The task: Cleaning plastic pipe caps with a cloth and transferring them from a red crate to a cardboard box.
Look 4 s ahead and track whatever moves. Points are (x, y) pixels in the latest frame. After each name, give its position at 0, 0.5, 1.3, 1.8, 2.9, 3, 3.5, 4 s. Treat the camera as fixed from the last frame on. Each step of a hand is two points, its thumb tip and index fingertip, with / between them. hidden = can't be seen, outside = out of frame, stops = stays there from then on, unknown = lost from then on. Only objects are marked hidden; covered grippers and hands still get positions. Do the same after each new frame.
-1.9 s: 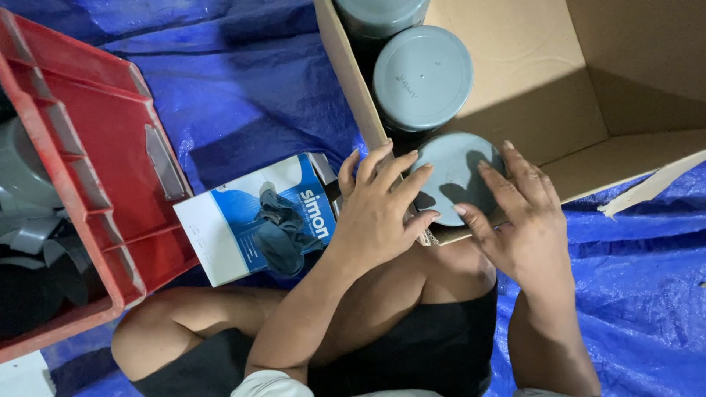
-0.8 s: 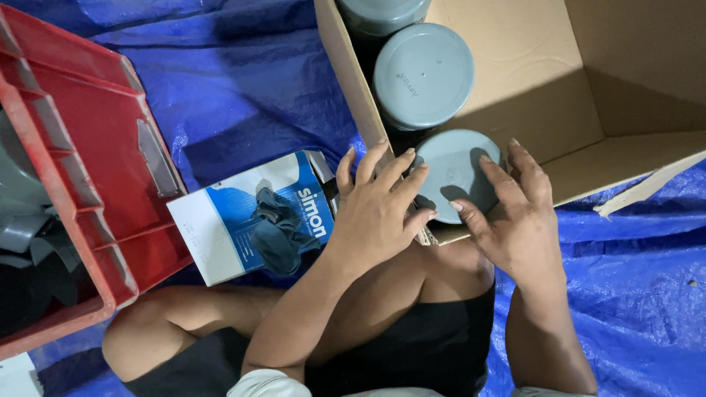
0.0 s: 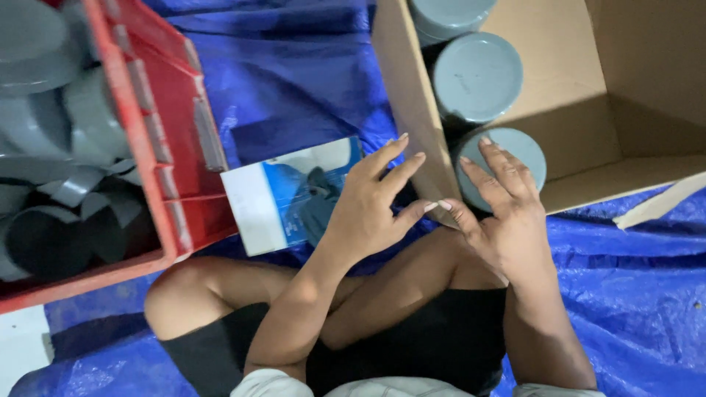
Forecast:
gray plastic pipe cap: hidden outside outside outside outside outside (17, 289) (238, 239)
left hand: (432, 200)/(422, 155) (257, 260)/(220, 212) outside outside outside outside (16, 373)/outside (225, 307)/(131, 235)
right hand: (446, 203)/(464, 161) (286, 247)/(283, 199) (27, 307)/outside outside outside outside (79, 333)/(35, 275) (278, 277)/(277, 218)

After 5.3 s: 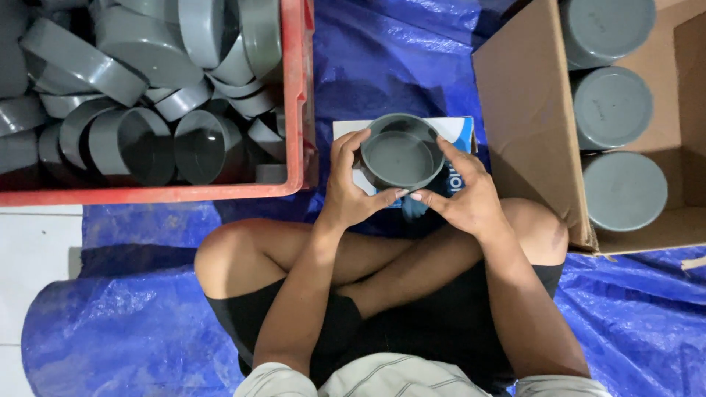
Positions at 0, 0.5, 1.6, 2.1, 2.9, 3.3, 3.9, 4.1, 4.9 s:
gray plastic pipe cap: (402, 152) (398, 164) (388, 164) (389, 163) (399, 155) (404, 156) (400, 156) (402, 158) (410, 147)
dark teal cloth: (417, 204) (417, 204) (438, 185) (445, 173) (420, 181) (427, 178) (414, 187) (423, 177) (425, 177)
left hand: (402, 191)/(364, 131) (395, 204)/(358, 140) (395, 209)/(368, 145) (398, 210)/(372, 143) (402, 200)/(391, 152) (398, 209)/(373, 156) (384, 174)/(384, 145) (392, 171)/(386, 146) (412, 149)/(425, 147)
right hand: (416, 197)/(440, 139) (424, 205)/(444, 146) (441, 190)/(438, 168) (460, 171)/(460, 157) (417, 181)/(424, 158) (425, 179)/(427, 164) (410, 187)/(413, 172) (422, 178)/(426, 162) (417, 178)/(422, 164)

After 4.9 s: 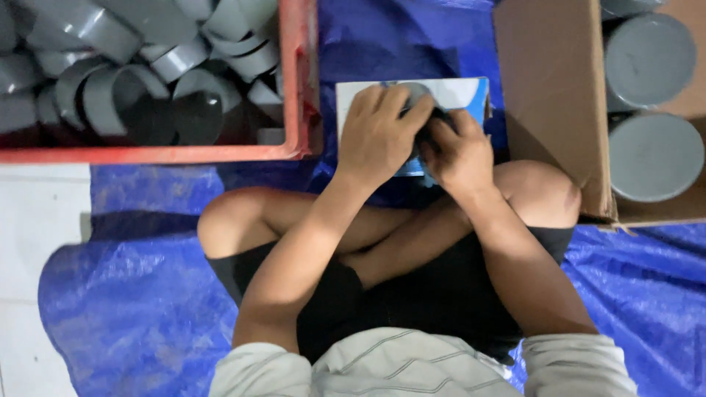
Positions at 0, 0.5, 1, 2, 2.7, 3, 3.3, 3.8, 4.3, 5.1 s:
gray plastic pipe cap: (415, 106) (408, 108) (410, 109) (401, 109) (393, 105) (403, 102) stops
dark teal cloth: (430, 141) (420, 137) (419, 141) (414, 132) (410, 139) (424, 129) (412, 137) stops
left hand: (416, 104)/(429, 103) (387, 116)/(395, 115) (381, 133)/(385, 131) (388, 167)/(392, 155) (381, 162)/(387, 155) (375, 151)/(382, 148) (381, 155)/(385, 153) (392, 152)/(395, 148) (387, 149)/(395, 143) (387, 149)/(393, 136)
right hand: (422, 143)/(428, 127) (425, 140)/(427, 121) (419, 136)/(430, 127) (423, 141)/(426, 117) (411, 145)/(413, 128) (423, 137)/(430, 120) (414, 142)/(414, 124) (405, 144)/(407, 128) (405, 143)/(408, 126) (411, 142)/(418, 124)

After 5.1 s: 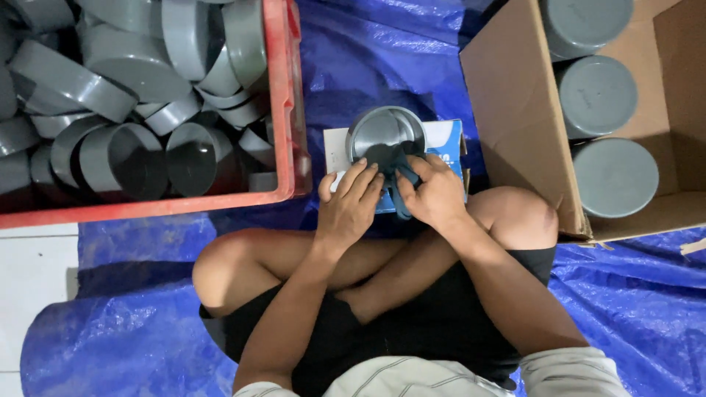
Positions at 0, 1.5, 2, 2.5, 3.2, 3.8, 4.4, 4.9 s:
dark teal cloth: (402, 173) (402, 161) (400, 165) (403, 172) (400, 176) (403, 171) (412, 164) (413, 164)
left hand: (378, 187)/(383, 175) (387, 193)/(379, 194) (382, 191)/(376, 196) (379, 192)/(379, 188) (384, 190)/(385, 188) (381, 186)/(390, 183) (378, 181)/(377, 177) (380, 185)/(380, 176)

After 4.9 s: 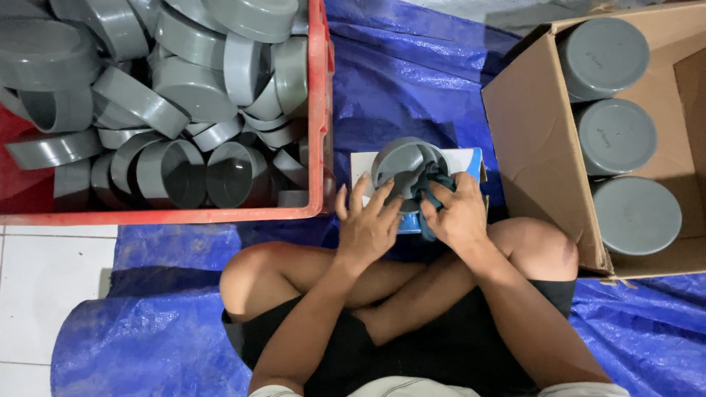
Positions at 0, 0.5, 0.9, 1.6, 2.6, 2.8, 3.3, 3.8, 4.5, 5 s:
gray plastic pipe cap: (409, 172) (407, 172) (404, 172) (404, 170) (404, 182) (406, 185) (412, 183) (412, 185) (417, 189) (413, 191)
dark teal cloth: (431, 191) (428, 191) (420, 196) (420, 191) (411, 170) (415, 175) (425, 178) (416, 174) (414, 188) (413, 186)
left hand: (400, 209)/(400, 200) (409, 212)/(402, 200) (406, 209)/(404, 202) (399, 207)/(396, 203) (405, 224)/(388, 194) (393, 216)/(383, 196) (398, 219)/(388, 195) (393, 215)/(388, 197) (409, 226)/(392, 203) (402, 231)/(391, 211)
right hand: (424, 197)/(428, 185) (418, 197)/(424, 185) (413, 201)/(416, 190) (415, 198)/(424, 179) (394, 202)/(398, 174) (375, 217)/(378, 198) (372, 222)/(417, 183) (376, 204)/(416, 170) (400, 227)/(396, 214) (417, 211)/(416, 182)

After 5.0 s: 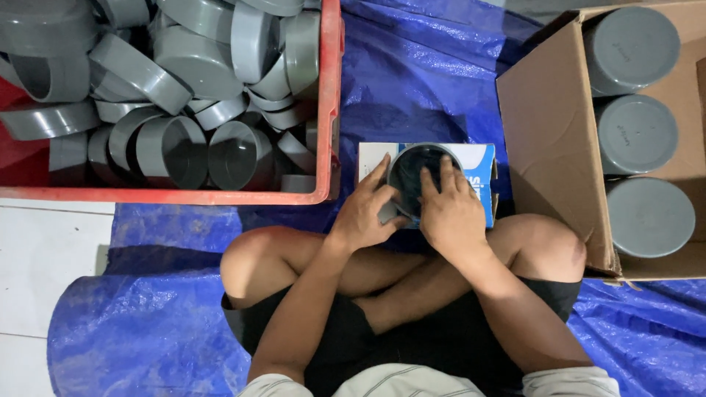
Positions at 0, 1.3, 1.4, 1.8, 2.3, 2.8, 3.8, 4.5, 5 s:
dark teal cloth: (422, 174) (420, 165) (425, 162) (427, 166) (429, 163) (423, 174) (428, 162) (423, 167) (429, 214)
left hand: (409, 220)/(398, 199) (413, 216)/(400, 202) (411, 218)/(397, 201) (414, 217)/(403, 204) (413, 215)/(406, 201) (409, 212)/(397, 200) (398, 186)/(405, 181) (394, 187)/(398, 172) (397, 182)/(389, 193)
right hand: (425, 200)/(425, 171) (410, 186)/(403, 163) (403, 198)/(389, 184) (421, 183)/(424, 165) (428, 176)/(430, 165) (426, 190)/(419, 185) (412, 189)/(414, 168) (404, 209)/(402, 182) (464, 172)/(454, 151)

